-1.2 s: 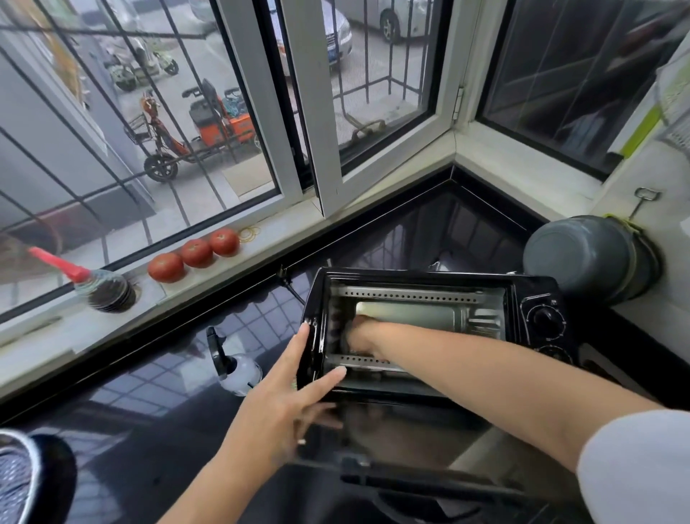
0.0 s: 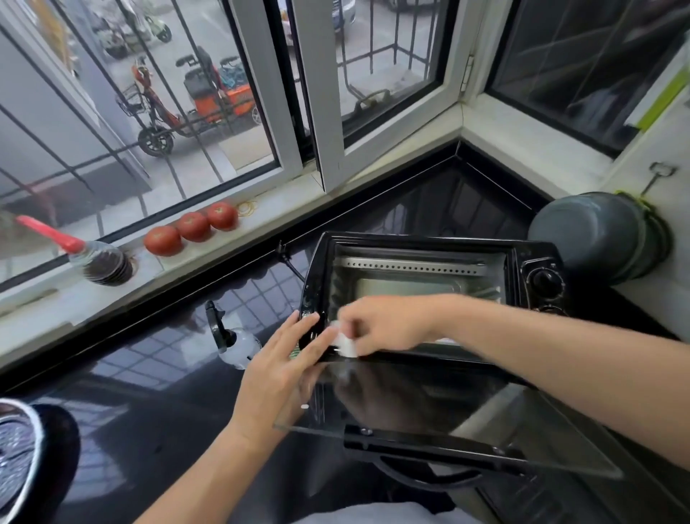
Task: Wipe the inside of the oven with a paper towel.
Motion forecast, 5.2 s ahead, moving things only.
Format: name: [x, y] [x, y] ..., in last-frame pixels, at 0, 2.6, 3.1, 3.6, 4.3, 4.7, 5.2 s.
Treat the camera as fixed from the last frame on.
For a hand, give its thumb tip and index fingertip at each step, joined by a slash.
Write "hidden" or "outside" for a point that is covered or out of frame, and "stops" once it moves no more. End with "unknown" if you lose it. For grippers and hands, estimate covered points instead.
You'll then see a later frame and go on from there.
white paper towel: [344, 340] hidden [421, 269] [345, 258] hidden hidden [448, 276]
black toaster oven: [431, 303] [409, 312] [411, 308] [426, 302] [412, 309] [422, 308] [414, 310]
left hand: [321, 350]/[328, 328] [308, 345]/[355, 327] [320, 346]/[359, 328] [311, 352]/[347, 342] [309, 349]/[359, 328] [312, 359]/[356, 338] [309, 350]/[359, 325]

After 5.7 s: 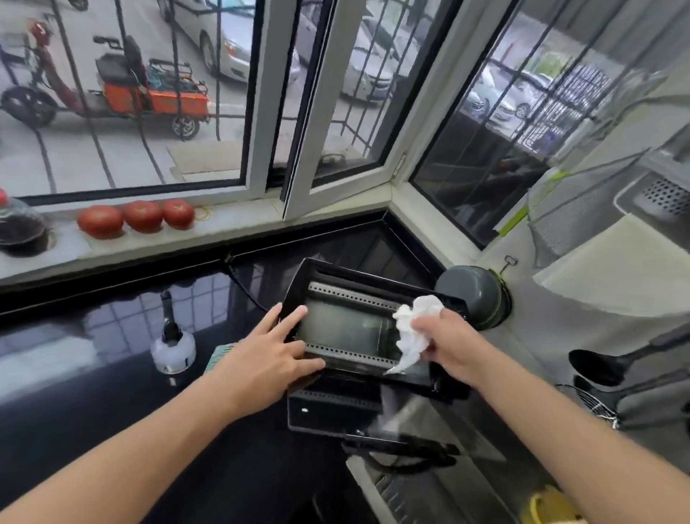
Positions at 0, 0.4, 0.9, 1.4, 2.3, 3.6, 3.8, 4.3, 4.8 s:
white paper towel: [414, 331] [418, 335] [398, 334] [379, 332] [415, 345] [426, 364] [403, 368] [454, 358] [441, 348]
black toaster oven: [369, 330] [360, 340] [358, 336] [364, 330] [368, 326] [371, 335] [372, 336] [371, 345] [366, 342]
left hand: [275, 382]/[311, 364] [286, 382]/[321, 371] [290, 378]/[324, 367] [283, 388]/[317, 373] [304, 377]/[323, 372] [297, 401]/[324, 385] [292, 406]/[322, 387] [291, 412]/[318, 396] [295, 404]/[315, 394]
right hand: [413, 329]/[404, 317] [436, 357]/[432, 358] [416, 359]/[404, 335] [403, 353]/[381, 351] [439, 366]/[432, 354] [452, 372]/[455, 379] [428, 385]/[430, 391] [471, 355]/[463, 363] [445, 338]/[429, 334]

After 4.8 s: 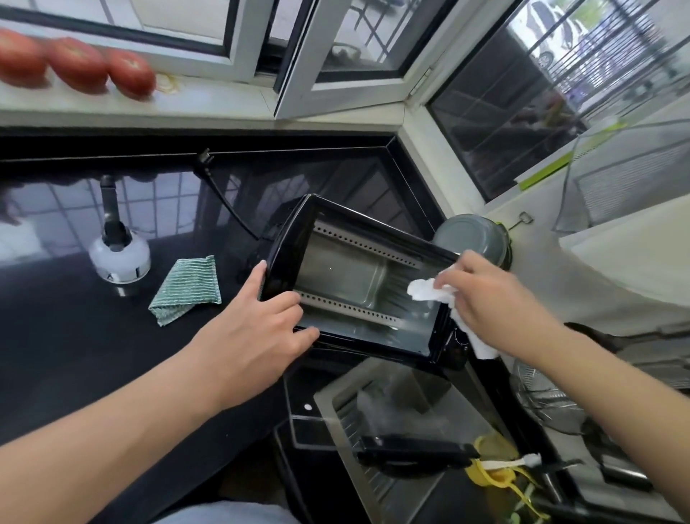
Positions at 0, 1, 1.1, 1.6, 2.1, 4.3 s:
white paper towel: [447, 303] [491, 276] [491, 299] [445, 302] [408, 341] hidden
black toaster oven: [364, 283] [366, 281] [367, 281] [370, 284] [368, 289] [383, 308]
left hand: [271, 342]/[295, 333] [278, 343]/[299, 336] [280, 341]/[301, 334] [270, 347]/[290, 343] [270, 351]/[289, 344] [272, 356]/[300, 354]
right hand: [454, 293]/[436, 286] [529, 292]/[511, 275] [510, 304]/[509, 294] [465, 321]/[438, 302] [433, 344]/[426, 346] [395, 257]/[400, 250]

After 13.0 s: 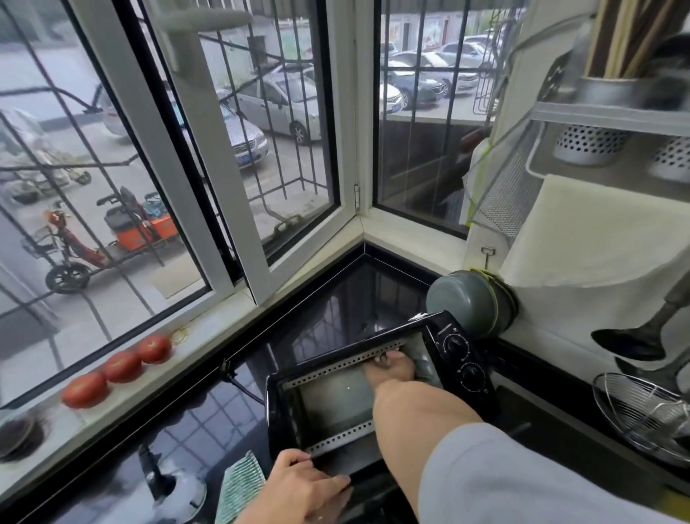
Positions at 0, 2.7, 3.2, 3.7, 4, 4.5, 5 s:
white paper towel: [382, 360] [380, 332] [340, 351] [299, 371] [301, 395] [407, 369] [302, 432]
black toaster oven: [375, 394] [360, 374] [359, 372] [364, 378] [364, 393] [368, 411] [362, 404]
left hand: [336, 486]/[349, 496] [319, 465]/[334, 462] [311, 475]/[336, 445] [313, 490]/[330, 479] [300, 512]/[334, 478] [301, 510]/[328, 477] [301, 502]/[324, 470]
right hand: [383, 358]/[390, 355] [391, 372]/[377, 358] unknown

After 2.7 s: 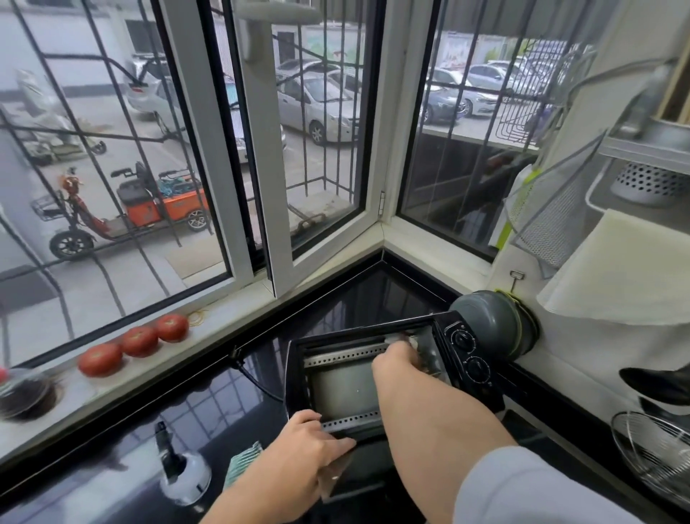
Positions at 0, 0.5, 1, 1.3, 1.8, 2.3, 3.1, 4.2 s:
white paper towel: [401, 340] [360, 354] [318, 369] [318, 393] [427, 381] [317, 430] [449, 434] [448, 421]
black toaster oven: [386, 380] [384, 378] [387, 385] [387, 399] [390, 418] [384, 410] [381, 414] [382, 407]
left hand: [340, 465]/[352, 464] [329, 475]/[355, 448] [329, 490]/[345, 481] [317, 510]/[350, 481] [316, 508]/[343, 479] [317, 500]/[340, 471] [312, 500]/[339, 468] [317, 493]/[345, 465]

